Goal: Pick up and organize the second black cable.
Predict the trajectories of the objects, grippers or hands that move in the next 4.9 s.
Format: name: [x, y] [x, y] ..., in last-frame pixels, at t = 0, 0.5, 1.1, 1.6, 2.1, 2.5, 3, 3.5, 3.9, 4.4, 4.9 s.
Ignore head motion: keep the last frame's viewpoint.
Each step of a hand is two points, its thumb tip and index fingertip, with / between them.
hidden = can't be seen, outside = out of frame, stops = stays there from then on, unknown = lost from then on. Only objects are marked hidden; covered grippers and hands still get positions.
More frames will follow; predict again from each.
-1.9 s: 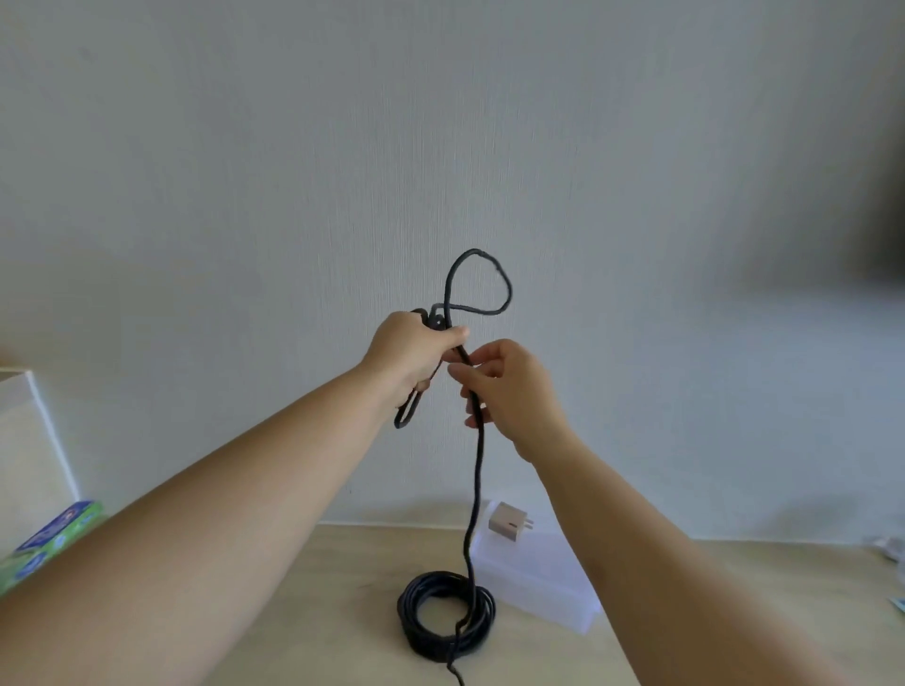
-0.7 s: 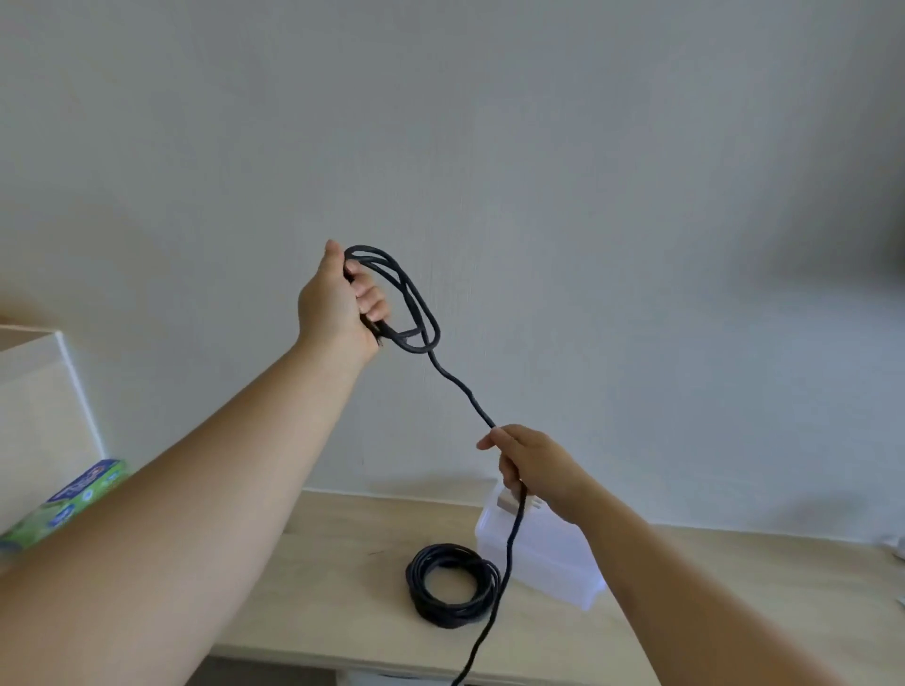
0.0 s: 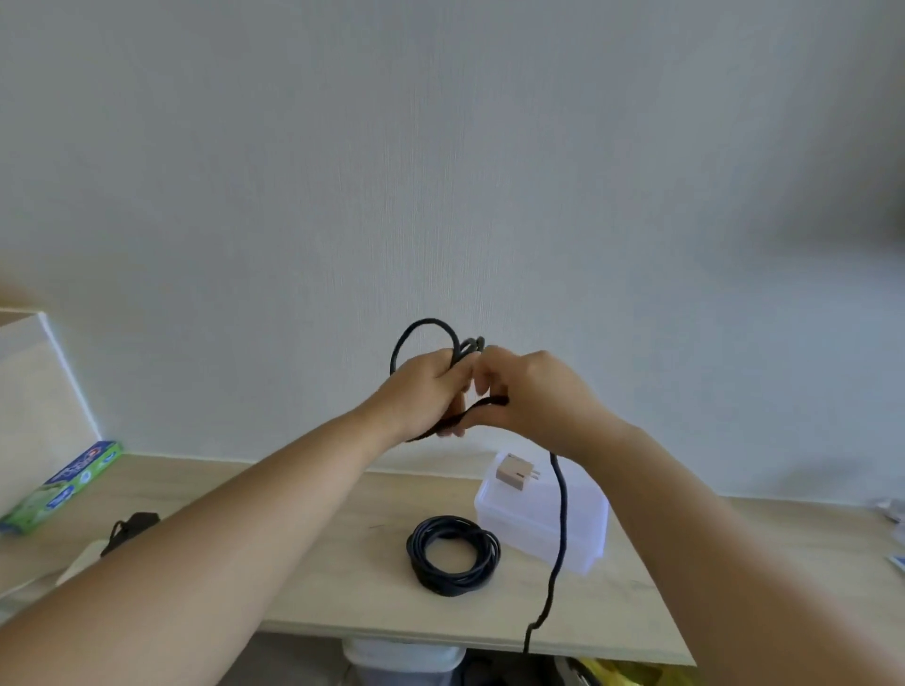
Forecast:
long black cable: [452, 356] [458, 452] [476, 407] [413, 243] [323, 225] [412, 312] [414, 160] [292, 209] [386, 313] [327, 345] [444, 451]
left hand: [482, 350]/[468, 394] [495, 413]/[464, 426] [467, 342]/[469, 360] [363, 197]/[365, 207] [280, 196]/[283, 206] [402, 239]/[399, 253] [346, 73]/[338, 97] [301, 171]/[323, 212] [366, 251]/[352, 264] [299, 275]/[316, 308] [462, 386]/[454, 432]
right hand: [452, 416]/[475, 385] [489, 443]/[475, 408] [504, 328]/[479, 352] [515, 445]/[507, 460] [506, 376]/[504, 405] [609, 295]/[588, 305] [584, 305]/[567, 330] [479, 417]/[481, 441] [514, 418]/[516, 445] [449, 483]/[472, 499] [452, 406]/[469, 409]

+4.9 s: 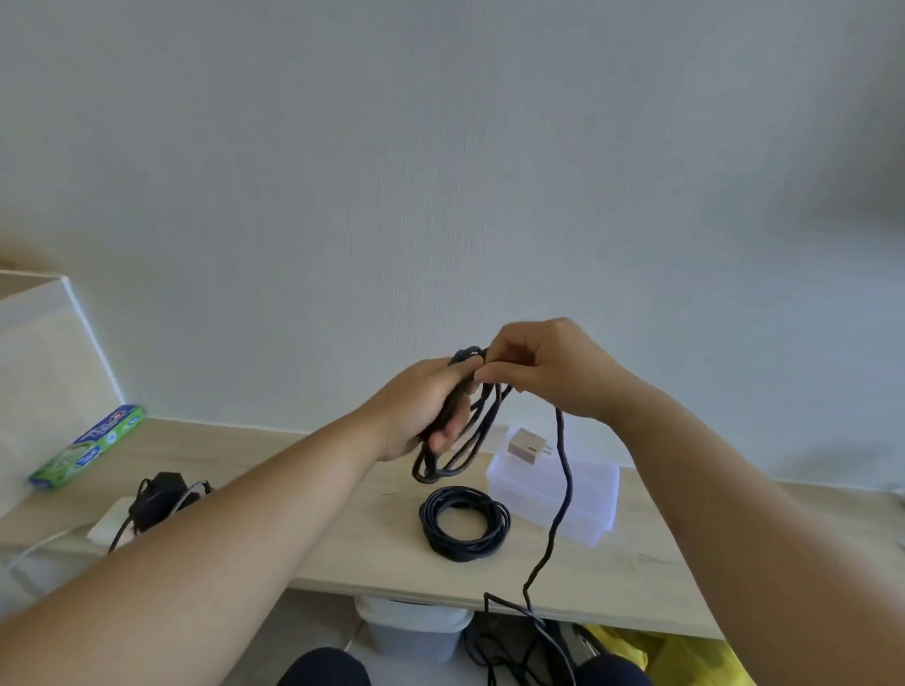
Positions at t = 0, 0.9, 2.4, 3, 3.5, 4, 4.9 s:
long black cable: [464, 417] [414, 279] [427, 152] [362, 204] [455, 358] [439, 379] [478, 517]
left hand: [483, 354]/[474, 399] [402, 192]/[390, 225] [375, 23]/[360, 56] [393, 163]/[405, 213] [472, 340]/[454, 372] [473, 370]/[440, 393] [470, 504]/[464, 538]
right hand: [473, 373]/[489, 377] [576, 274]/[556, 296] [548, 278]/[528, 299] [453, 403]/[444, 403] [466, 409]/[488, 380] [515, 458]/[505, 457] [484, 457]/[478, 446]

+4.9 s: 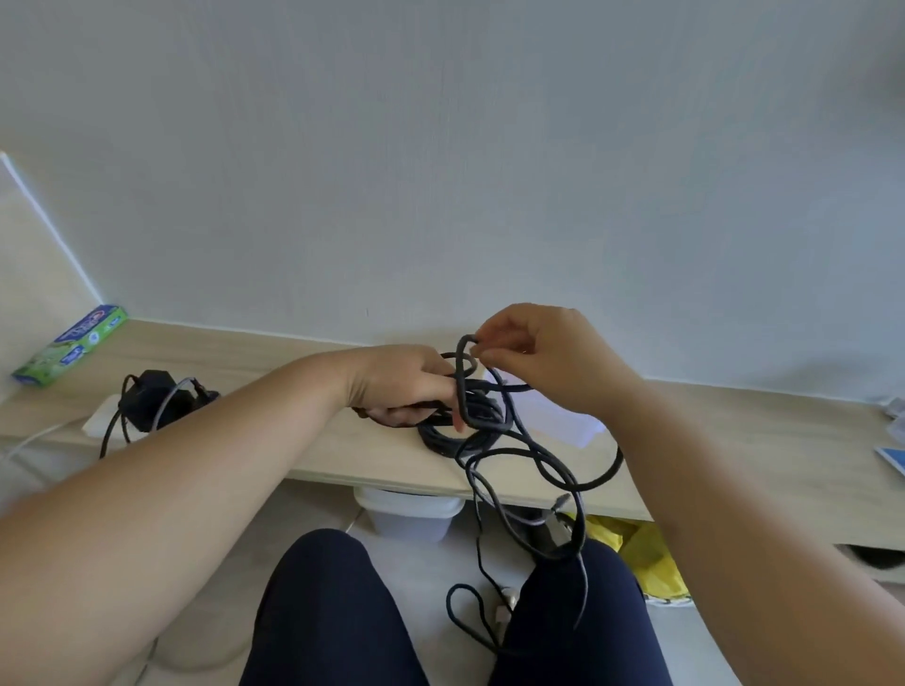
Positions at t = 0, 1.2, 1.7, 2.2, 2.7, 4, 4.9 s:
long black cable: [474, 410] [473, 422] [524, 391] [492, 441] [453, 381] [338, 322] [436, 462]
left hand: [466, 398]/[459, 431] [444, 365]/[464, 382] [402, 408]/[412, 407] [526, 431]/[502, 414] [465, 329]/[437, 347] [281, 273]/[315, 313] [476, 405]/[450, 434]
right hand: [483, 351]/[477, 338] [494, 414]/[503, 437] [563, 362]/[557, 390] [486, 381]/[504, 403] [511, 447]/[518, 416] [463, 470]/[448, 463] [494, 383]/[506, 360]

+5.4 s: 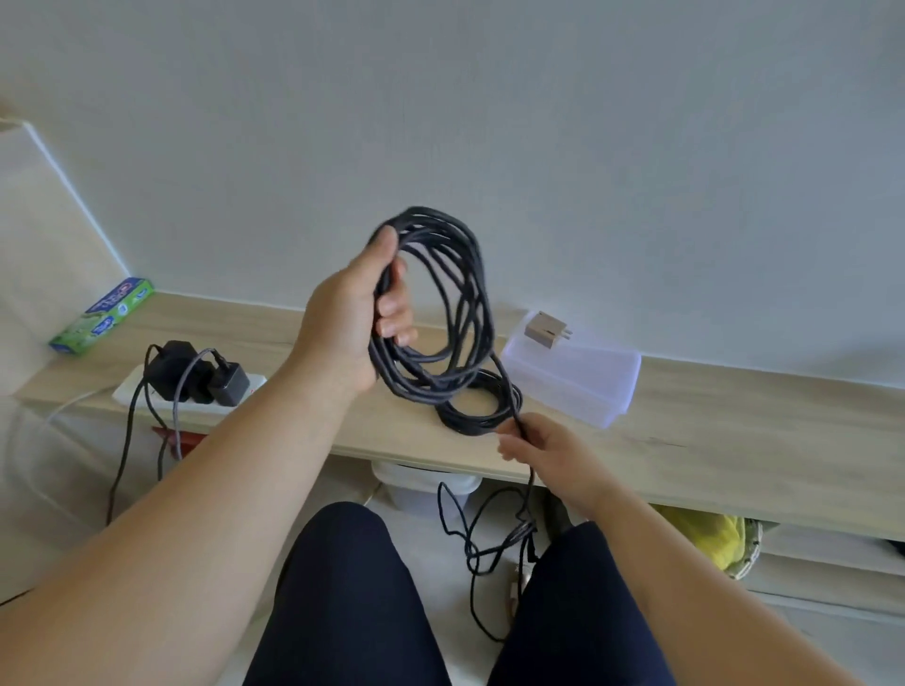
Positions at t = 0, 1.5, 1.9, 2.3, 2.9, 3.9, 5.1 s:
long black cable: [431, 306] [457, 392] [422, 421] [389, 388] [421, 364] [394, 323] [389, 345]
left hand: [393, 229]/[398, 272] [448, 301]/[458, 377] [413, 339]/[419, 411] [329, 329]/[363, 376] [357, 296]/[385, 348] [321, 272]/[355, 320] [353, 283]/[385, 329]
right hand: [499, 436]/[494, 433] [513, 393]/[515, 387] [561, 362]/[538, 367] [614, 383]/[599, 382] [561, 421]/[557, 418] [608, 421]/[607, 431] [445, 419]/[433, 411]

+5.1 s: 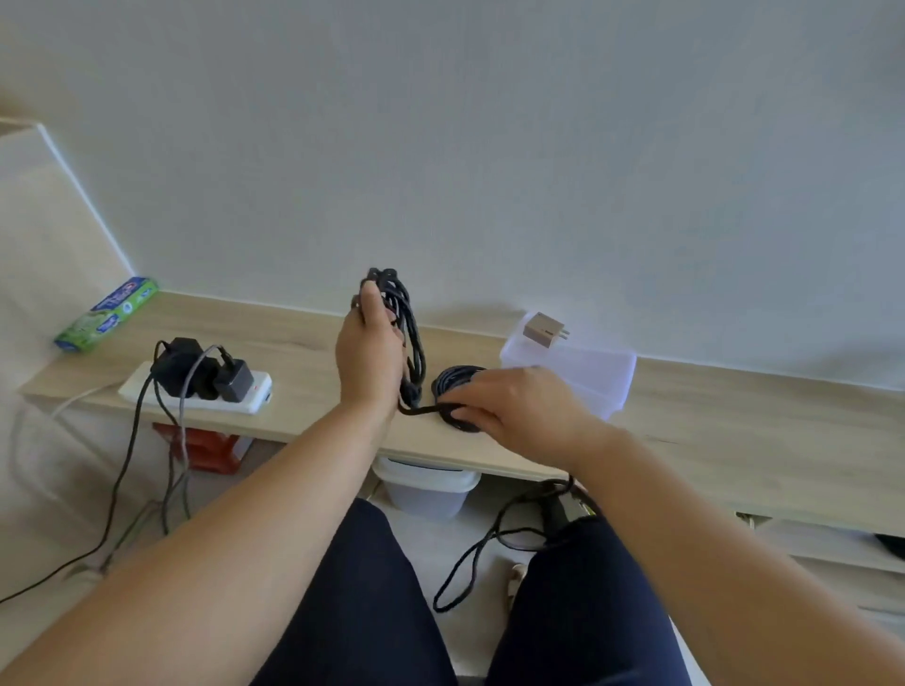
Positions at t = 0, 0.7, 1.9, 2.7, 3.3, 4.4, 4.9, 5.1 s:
long black cable: [399, 337] [462, 411] [399, 305] [394, 275] [480, 356] [472, 423] [479, 432] [473, 415]
left hand: [366, 278]/[394, 322] [497, 377]/[486, 390] [369, 256]/[371, 284] [361, 206]/[371, 243] [474, 294]/[465, 318] [489, 337]/[489, 385] [507, 394]/[504, 403] [487, 370]/[493, 387]
right hand: [452, 407]/[440, 401] [505, 357]/[527, 338] [550, 391]/[539, 387] [626, 448]/[619, 458] [510, 385]/[531, 369] [451, 405]/[484, 366] [509, 377]/[532, 343] [534, 357]/[538, 343]

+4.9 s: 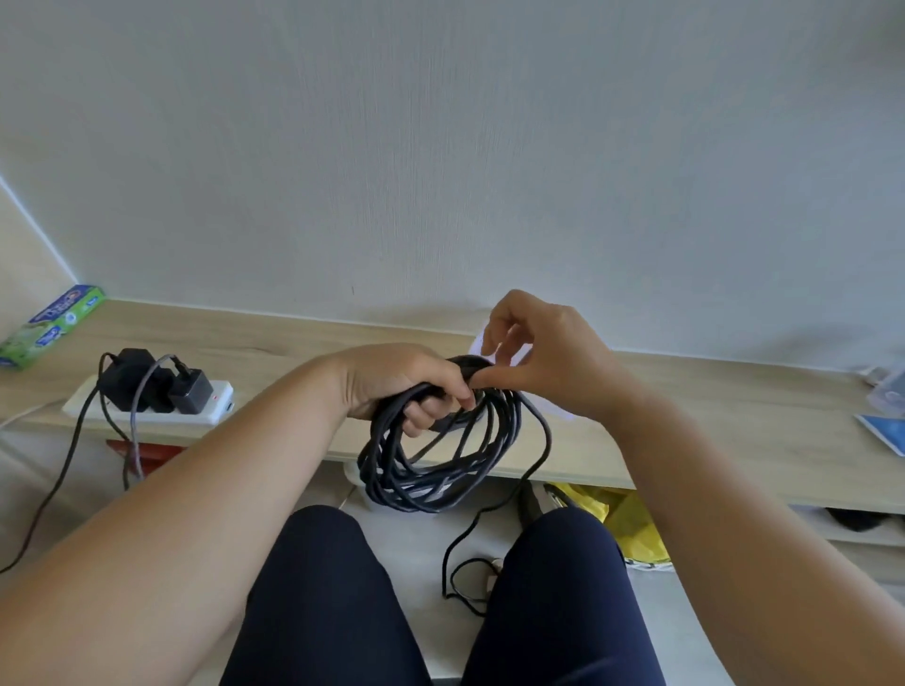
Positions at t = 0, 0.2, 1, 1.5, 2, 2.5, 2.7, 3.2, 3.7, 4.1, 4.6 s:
long black cable: [441, 436] [435, 418] [346, 307] [439, 407] [475, 451] [464, 417] [439, 376] [431, 350] [339, 320] [428, 406] [468, 419]
left hand: [468, 395]/[467, 404] [447, 372]/[454, 389] [304, 280]/[308, 292] [455, 361]/[445, 387] [476, 387]/[492, 419] [443, 366]/[464, 381] [425, 317]/[428, 336] [405, 294]/[410, 305] [316, 281]/[313, 294] [443, 351]/[444, 375] [452, 388]/[456, 386]
right hand: [470, 378]/[492, 343] [495, 357]/[499, 342] [476, 432]/[462, 415] [426, 389]/[440, 359] [467, 352]/[462, 334] [504, 331]/[504, 365] [534, 327]/[518, 319] [461, 419]/[466, 384] [503, 447]/[489, 437] [429, 375]/[437, 355] [460, 365]/[444, 341]

